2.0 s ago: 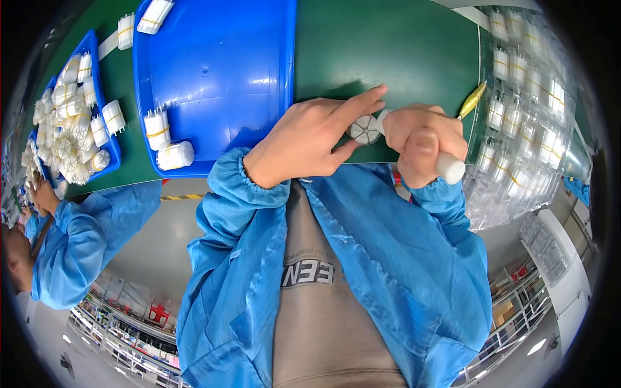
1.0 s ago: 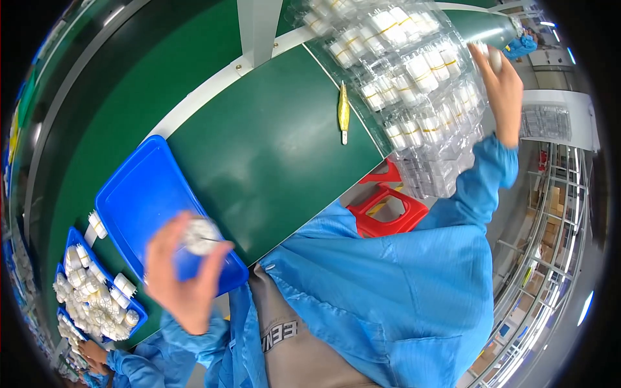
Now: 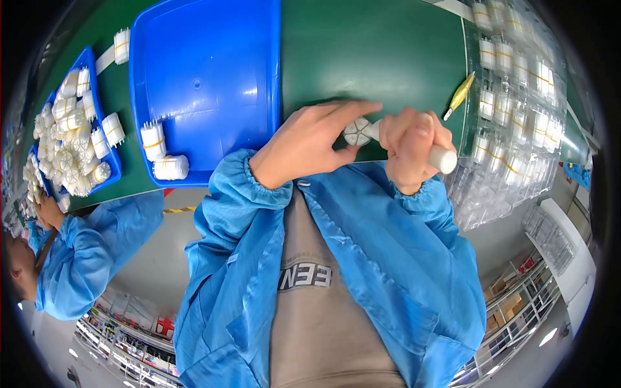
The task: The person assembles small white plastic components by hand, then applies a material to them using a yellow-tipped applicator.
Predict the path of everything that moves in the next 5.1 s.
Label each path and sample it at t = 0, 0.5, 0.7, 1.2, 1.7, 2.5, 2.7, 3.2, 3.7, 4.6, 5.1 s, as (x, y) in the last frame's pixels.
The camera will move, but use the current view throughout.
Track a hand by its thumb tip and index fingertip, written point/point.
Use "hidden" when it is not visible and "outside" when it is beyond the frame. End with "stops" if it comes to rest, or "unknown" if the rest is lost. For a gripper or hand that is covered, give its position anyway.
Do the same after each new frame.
white plastic pressing tool: (408, 145) (417, 153) (401, 152) (427, 174) (434, 145) (401, 93) stops
yellow tweezer-like applicator: (460, 95) (460, 95) (460, 95) (460, 95) (460, 95) (461, 82) (476, 110) (452, 112) (434, 116) (437, 112) (414, 112)
banded bundle of white plastic parts: (357, 131) (354, 135) (352, 135) (352, 134) (349, 127) (324, 120) (320, 123) (326, 121) (332, 125) (339, 133) (340, 141)
left hand: (354, 144)/(377, 108) (344, 147)/(370, 115) (343, 148)/(371, 114) (357, 147)/(363, 118) (354, 139)/(365, 111) (306, 86)/(348, 61) (308, 75)/(354, 73) (318, 73)/(358, 71) (325, 67)/(372, 83) (343, 83)/(372, 87) (351, 95)/(374, 100)
right hand: (411, 119)/(401, 140) (443, 160)/(425, 163) (417, 147)/(403, 157) (469, 180)/(439, 184) (469, 133)/(442, 147) (449, 96)/(452, 99) (455, 105)/(442, 90) (443, 136)/(445, 100) (459, 79)/(390, 101) (456, 77)/(410, 98) (409, 72)/(380, 105)

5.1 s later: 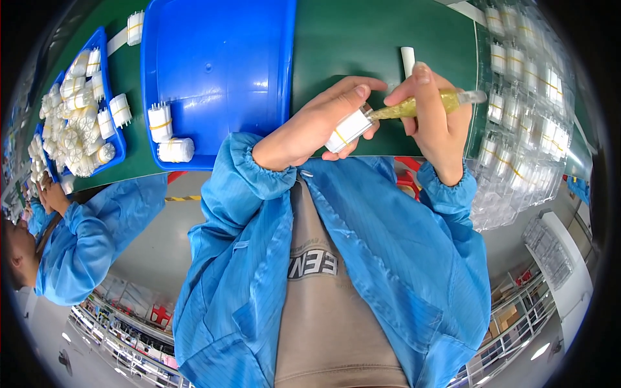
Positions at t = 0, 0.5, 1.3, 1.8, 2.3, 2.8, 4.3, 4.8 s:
white plastic pressing tool: (408, 66) (408, 66) (454, 117) (428, 134) (423, 136) (454, 124) (405, 82) (405, 82)
yellow tweezer-like applicator: (425, 105) (479, 123) (454, 65) (454, 65) (454, 65) (454, 65) (496, 107) (435, 120)
banded bundle of white plastic parts: (349, 129) (361, 103) (365, 121) (369, 121) (370, 122) (364, 116) (342, 113) (348, 125)
left hand: (363, 85)/(386, 94) (369, 108)/(385, 75) (363, 137)/(377, 104) (362, 132)/(380, 103) (363, 130)/(380, 102) (362, 128)/(376, 99) (318, 55)/(381, 85) (330, 69)/(375, 93)
right hand: (422, 65)/(391, 97) (498, 83)/(472, 100) (471, 97)/(434, 96) (456, 133)/(429, 144) (441, 123)/(423, 141) (469, 90)/(458, 118) (526, 94)/(502, 79) (419, 114)/(423, 91)

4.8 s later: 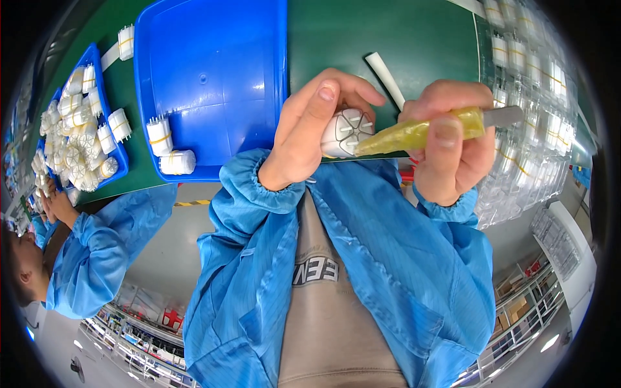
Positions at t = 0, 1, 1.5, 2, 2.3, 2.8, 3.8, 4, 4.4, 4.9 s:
yellow tweezer-like applicator: (435, 131) (431, 133) (440, 167) (411, 190) (435, 174) (432, 195) (410, 156) (416, 141) (430, 157) (428, 137)
banded bundle of white plastic parts: (346, 134) (350, 144) (348, 142) (344, 136) (339, 143) (336, 148) (332, 144) (334, 138) (336, 136) (346, 131)
left hand: (324, 78)/(374, 97) (332, 93)/(372, 108) (319, 95)/(369, 110) (317, 94)/(363, 105) (309, 99)/(357, 113) (286, 103)/(348, 113) (274, 119)/(332, 104) (275, 112)/(333, 97) (271, 105)/(338, 94) (302, 90)/(352, 95)
right hand: (419, 122)/(422, 98) (426, 126)/(418, 118) (468, 182)/(455, 135) (368, 218)/(391, 167) (452, 235)/(447, 177) (465, 273)/(461, 193) (441, 184)/(415, 125) (459, 156)/(420, 112) (484, 187)/(450, 125) (432, 184)/(414, 131)

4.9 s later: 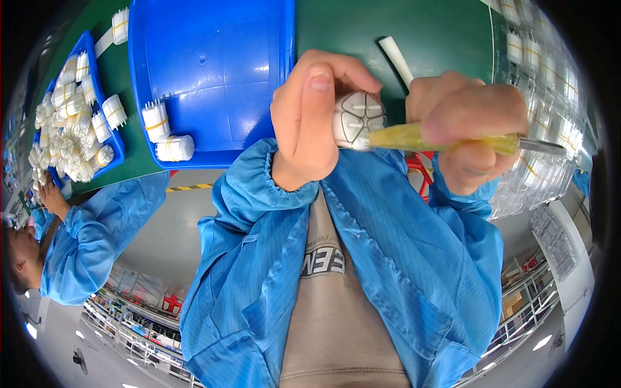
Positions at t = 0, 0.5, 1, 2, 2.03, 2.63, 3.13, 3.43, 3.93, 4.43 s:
white plastic pressing tool: (400, 67) (400, 67) (400, 67) (400, 67) (400, 67) (400, 67) (404, 66) (430, 70) (508, 92) (454, 106)
yellow tweezer-like applicator: (460, 140) (440, 117) (457, 177) (446, 204) (450, 206) (472, 76) (465, 65) stops
banded bundle of white plastic parts: (358, 120) (354, 129) (352, 140) (360, 144) (360, 144) (360, 142) (342, 81) (343, 74) (380, 97) (372, 104)
left hand: (311, 75)/(363, 81) (329, 65)/(372, 94) (313, 84)/(369, 101) (314, 90)/(375, 108) (314, 91)/(376, 108) (277, 123)/(373, 107) (261, 51)/(360, 22) (268, 45)/(360, 21) (383, 124)/(392, 80) (371, 122)/(375, 81)
right hand: (452, 184)/(434, 125) (451, 145)/(414, 108) (537, 228)/(501, 156) (473, 294)/(464, 200) (484, 296)/(471, 204) (464, 45)/(465, 59) (388, 81)/(403, 54) (414, 71)/(418, 59) (517, 110)/(490, 109) (459, 112)/(441, 130)

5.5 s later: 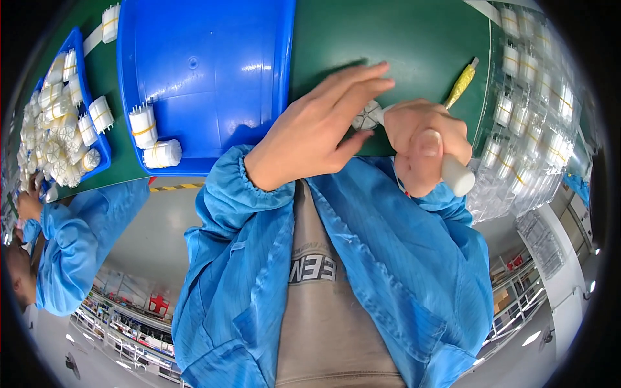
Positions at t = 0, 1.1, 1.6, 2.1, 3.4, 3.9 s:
white plastic pressing tool: (429, 151) (442, 138) (429, 136) (422, 119) (522, 198) (505, 162)
banded bundle of white plastic parts: (366, 115) (363, 109) (361, 113) (358, 105) hidden hidden
banded bundle of white plastic parts: (162, 154) (162, 154) (162, 154) (162, 154) (388, 126) (383, 111)
left hand: (362, 129)/(393, 89) (358, 125)/(381, 82) (349, 126)/(380, 87) (200, 149)/(171, 90) (387, 145)/(401, 114) (381, 126)/(394, 87)
right hand: (429, 125)/(412, 144) (442, 106)/(429, 134) (412, 115)/(391, 120) (367, 136)/(376, 83) (513, 155)/(485, 163) (510, 135)/(477, 157)

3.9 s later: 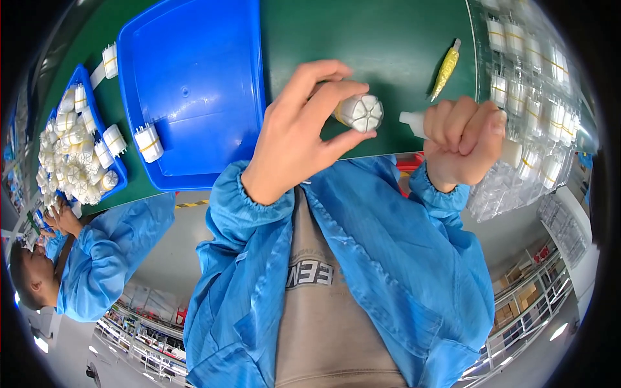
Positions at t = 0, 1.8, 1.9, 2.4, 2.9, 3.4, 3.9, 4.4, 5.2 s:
white plastic pressing tool: (460, 137) (403, 128) (397, 133) (393, 131) (379, 150) (551, 182) (543, 242) (480, 180) (476, 174)
banded bundle of white plastic parts: hidden hidden hidden hidden hidden (546, 171) (527, 194) (417, 149) (408, 144)
banded bundle of white plastic parts: (360, 112) (330, 112) (330, 115) (330, 116) (332, 113) (333, 111) stops
left hand: (362, 127)/(364, 86) (339, 131)/(346, 93) (336, 128)/(350, 94) (331, 134)/(352, 90) (328, 137)/(342, 99) (324, 126)/(344, 90) (327, 129)/(345, 92) (336, 132)/(351, 91) (341, 134)/(351, 92)
right hand: (494, 112)/(464, 143) (411, 103)/(400, 130) (382, 114)/(375, 133) (378, 102)/(375, 129) (354, 120)/(348, 128) (545, 171)/(553, 173) (505, 207)/(551, 183) (412, 186)/(439, 117) (403, 180)/(422, 105)

